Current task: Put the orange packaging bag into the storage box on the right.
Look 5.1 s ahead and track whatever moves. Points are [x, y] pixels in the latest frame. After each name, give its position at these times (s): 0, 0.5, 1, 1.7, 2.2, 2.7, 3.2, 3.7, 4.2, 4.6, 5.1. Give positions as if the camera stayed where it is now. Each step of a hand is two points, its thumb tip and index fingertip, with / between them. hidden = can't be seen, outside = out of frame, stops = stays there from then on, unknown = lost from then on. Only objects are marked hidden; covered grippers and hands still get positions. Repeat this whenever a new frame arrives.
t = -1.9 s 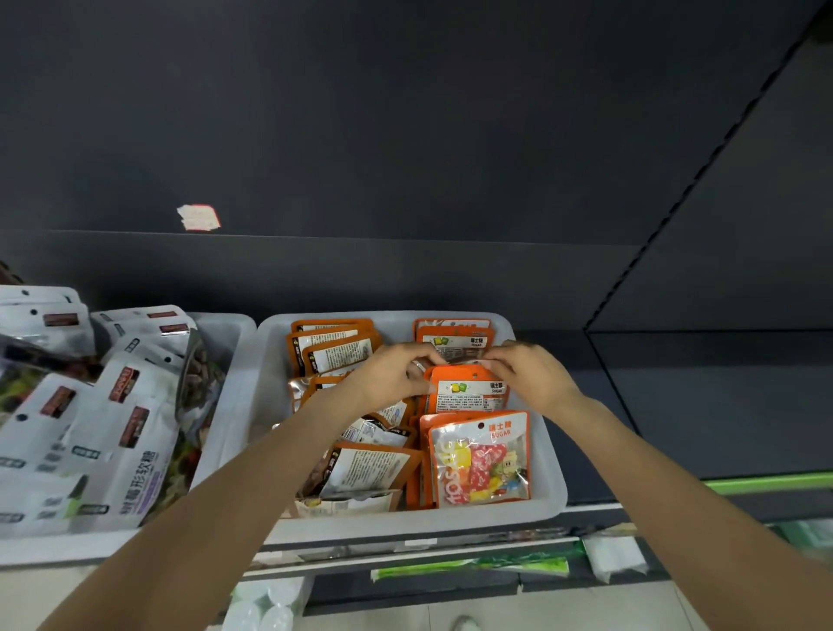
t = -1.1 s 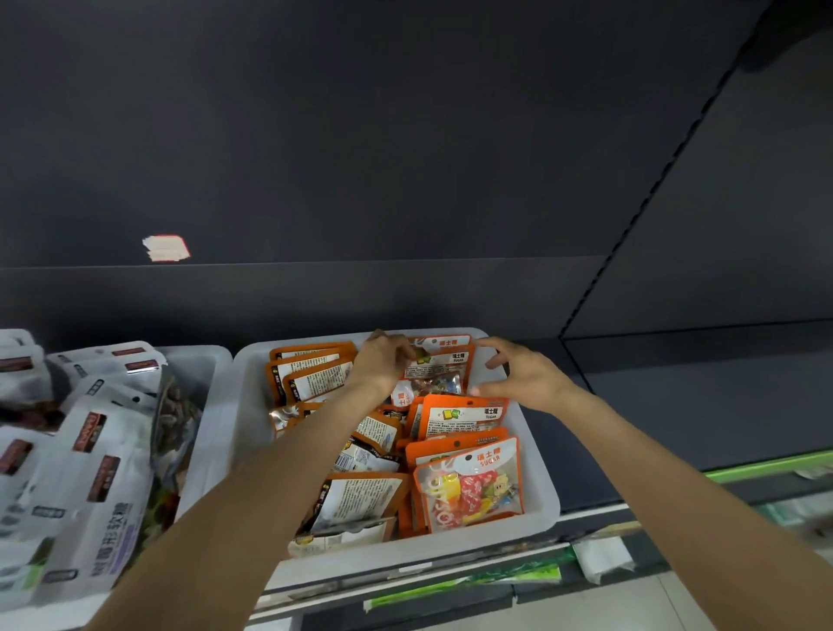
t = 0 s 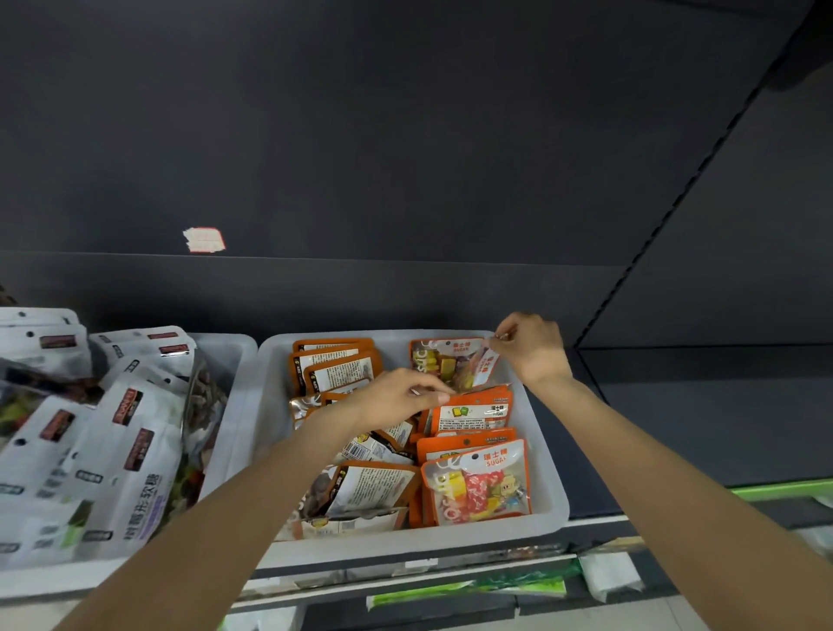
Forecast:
orange bag of mixed candy: [476, 367] [470, 348] [445, 366] [446, 369] [448, 375] [453, 370] [457, 371] [471, 344] [459, 352] [456, 357] [452, 362]
left hand: [448, 396]/[459, 391] [454, 413]/[461, 408] [446, 424]/[457, 408] [413, 400]/[406, 384] [413, 410]/[413, 393] [415, 400]/[413, 389] [419, 396]/[419, 388] [393, 348]/[402, 346] [391, 340]/[397, 340] [398, 344]/[409, 345] [390, 325]/[393, 326]
right hand: [493, 336]/[498, 334] [474, 331]/[465, 329] [465, 382]/[457, 330] [457, 406]/[464, 332] [490, 383]/[449, 339] [491, 380]/[458, 336] [492, 382]/[461, 338] [507, 351]/[489, 306] [461, 376]/[468, 368] [442, 359]/[431, 334] [463, 367]/[452, 334]

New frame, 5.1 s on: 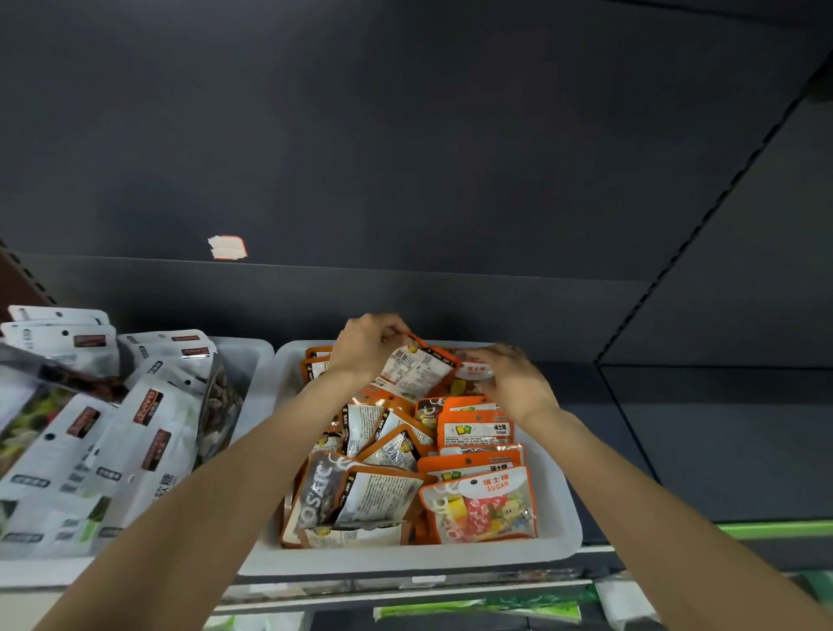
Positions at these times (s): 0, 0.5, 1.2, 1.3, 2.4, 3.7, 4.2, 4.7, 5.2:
orange bag of green and pink candy: [413, 371] [445, 359] [400, 335] [413, 344] [460, 384] hidden hidden hidden hidden
orange bag of yellow and purple candy: hidden hidden hidden hidden [465, 414] [476, 395] [458, 401] [475, 396] [466, 396]
orange bag of red and yellow candy: [471, 407] [471, 407] [471, 407] [471, 407] [471, 407] [471, 407] [471, 407] [471, 407] [459, 442]
left hand: [404, 333]/[407, 335] [420, 319]/[414, 343] [388, 347]/[371, 309] [397, 357]/[391, 324] [437, 396]/[447, 388] [481, 411]/[496, 378] [444, 383]/[449, 363] [444, 370]/[453, 365] [405, 452]/[409, 406]
right hand: [476, 379]/[466, 345] [484, 360]/[489, 368] [470, 390]/[463, 388] [470, 394]/[464, 399] [503, 427]/[495, 419] [497, 383]/[493, 385] [492, 417]/[490, 402] [487, 426]/[481, 410] [498, 403]/[500, 407]

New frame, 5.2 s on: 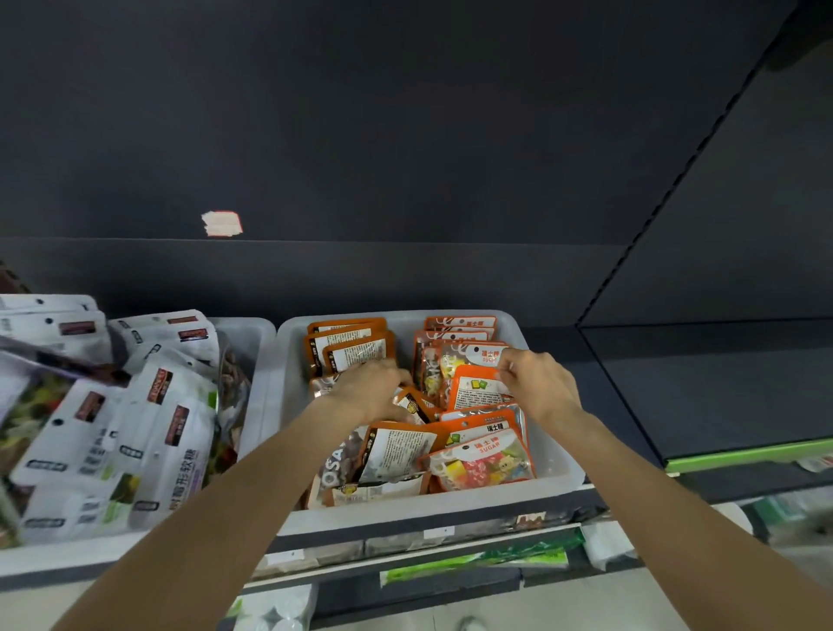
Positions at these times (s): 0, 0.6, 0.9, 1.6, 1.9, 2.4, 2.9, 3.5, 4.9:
orange bag of red and yellow candy: [480, 390] [492, 364] [510, 349] [483, 368] stops
orange bag of pink and yellow candy: [482, 459] [482, 459] [482, 459] [482, 459] [482, 459] [484, 476] [492, 465] [476, 463] [493, 473]
left hand: [415, 415]/[413, 374] [484, 394]/[484, 353] [495, 373]/[504, 357] [445, 408]/[433, 376] [436, 432]/[423, 389] [378, 423]/[381, 382] [378, 423]/[438, 394] [370, 436]/[377, 374] [430, 376]/[446, 365]
right hand: [500, 363]/[501, 367] [527, 354]/[526, 364] [511, 348]/[514, 346] [516, 363]/[516, 331] [428, 420]/[433, 394] [445, 450]/[450, 388] [466, 431]/[437, 388] [455, 427]/[449, 404] [492, 396]/[478, 366]

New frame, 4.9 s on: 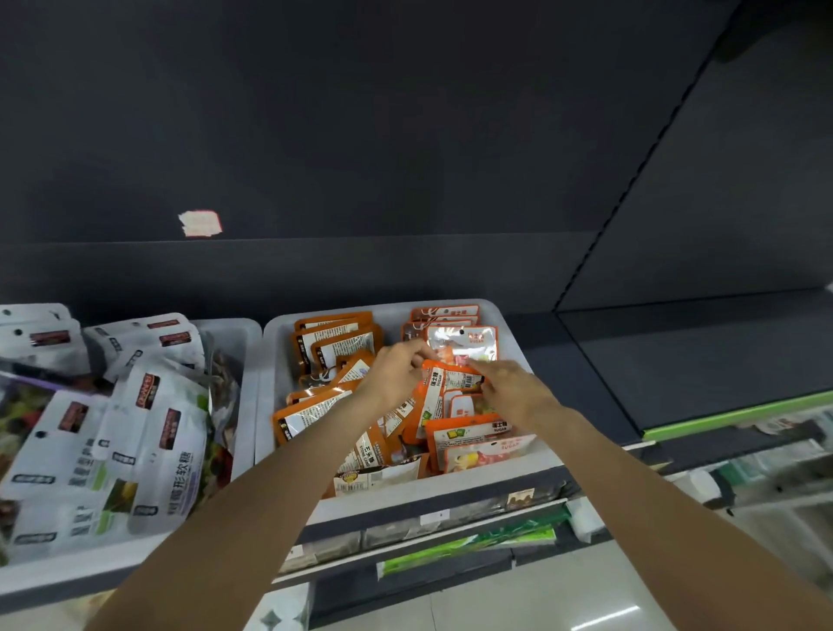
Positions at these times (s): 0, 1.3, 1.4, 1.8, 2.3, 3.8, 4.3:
orange bag of multicolored candy: [442, 394] [465, 365] [467, 366] [475, 378] hidden hidden hidden
orange bag of mixed candy: hidden [467, 409] [468, 404] [475, 403] [472, 373] [493, 404] hidden
orange bag of orange candy: [466, 432] [466, 432] [466, 432] [466, 432] [466, 432] [477, 428] [470, 388]
left hand: [422, 366]/[436, 354] [447, 354]/[442, 332] [443, 357]/[441, 324] [447, 374]/[449, 353] [459, 339]/[467, 338] [452, 410]/[462, 405] [513, 430]/[494, 404]
right hand: [481, 381]/[466, 354] [496, 394]/[499, 405] [499, 400]/[512, 416] [505, 409]/[498, 396] [528, 384]/[519, 389] [518, 424]/[513, 423] [500, 390]/[493, 392]

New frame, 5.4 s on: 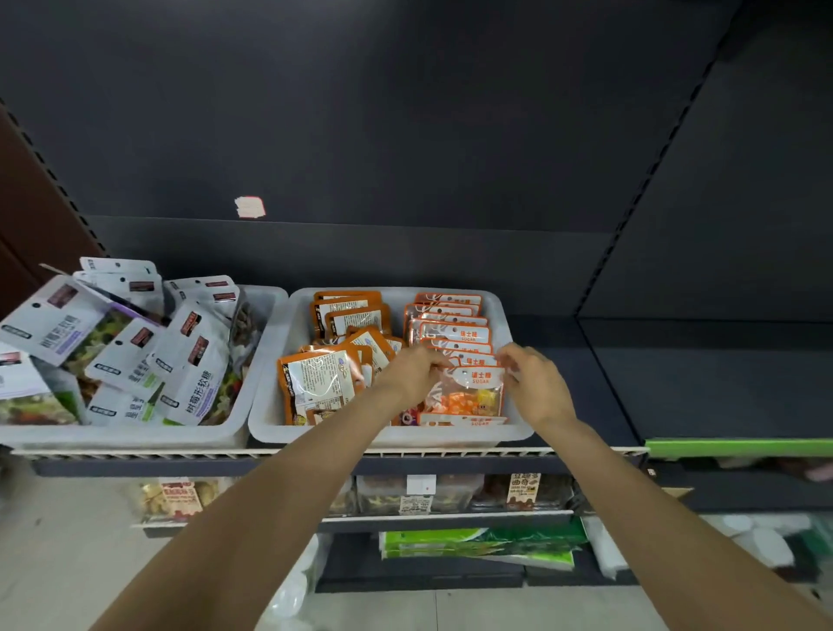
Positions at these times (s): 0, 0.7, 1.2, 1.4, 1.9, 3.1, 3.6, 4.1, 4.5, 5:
orange bag of orange candy: [466, 393] [461, 399] [465, 410] stops
left hand: [440, 369]/[452, 359] [447, 360]/[460, 357] [433, 359]/[430, 335] [356, 355]/[354, 322] [328, 371]/[337, 337] [425, 332]/[405, 303] [410, 318]/[408, 289] [342, 360]/[341, 324] [344, 338]/[322, 295] [337, 322]/[325, 290]
right hand: [500, 372]/[495, 360] [486, 384]/[476, 374] [453, 374]/[449, 339] [408, 354]/[402, 326] [359, 362]/[364, 334] [456, 323]/[457, 310] [448, 327]/[445, 294] [364, 344]/[362, 336] [366, 319]/[381, 299] [370, 309]/[371, 305]

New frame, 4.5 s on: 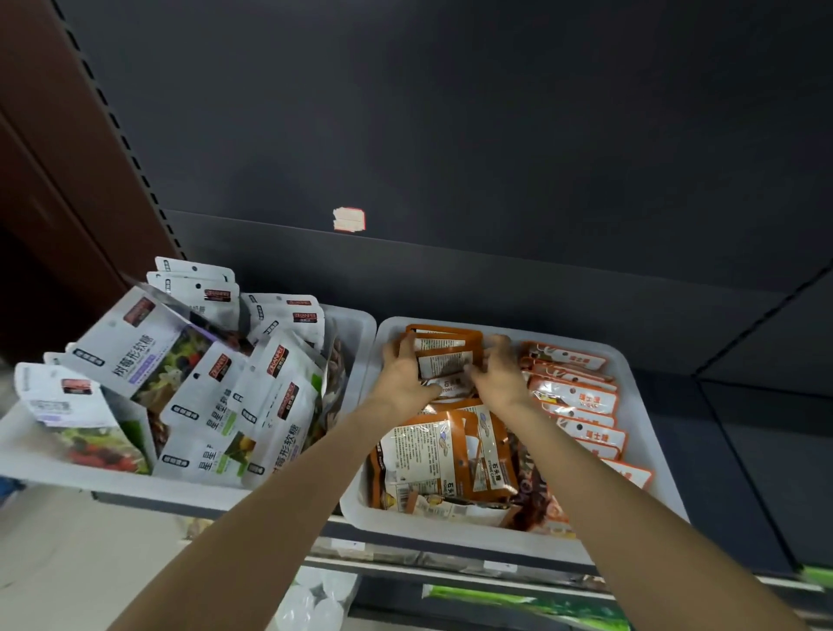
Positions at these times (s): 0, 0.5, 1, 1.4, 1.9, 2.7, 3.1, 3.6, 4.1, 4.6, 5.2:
stack of dark orange stone candy bags: [444, 355] [446, 357] [491, 360] [483, 371] [457, 389] [453, 367] [452, 358] [449, 352] [461, 374] [484, 371] [489, 372]
left hand: [442, 385]/[416, 326] [435, 364]/[421, 320] [467, 386]/[462, 345] [454, 403]/[448, 406] [433, 382]/[429, 381] [439, 395]/[427, 359] [439, 394]/[432, 349] [427, 375]/[410, 314] [426, 386]/[425, 361] [449, 396]/[435, 363] [457, 401]/[435, 365]
right hand: [465, 361]/[482, 336] [470, 348]/[471, 343] [510, 362]/[518, 338] [502, 360]/[498, 345] [470, 376]/[462, 374] [486, 354]/[480, 349] [489, 331]/[481, 306] [466, 323]/[453, 311] [489, 358]/[484, 349] [516, 360]/[501, 341] [510, 345]/[506, 346]

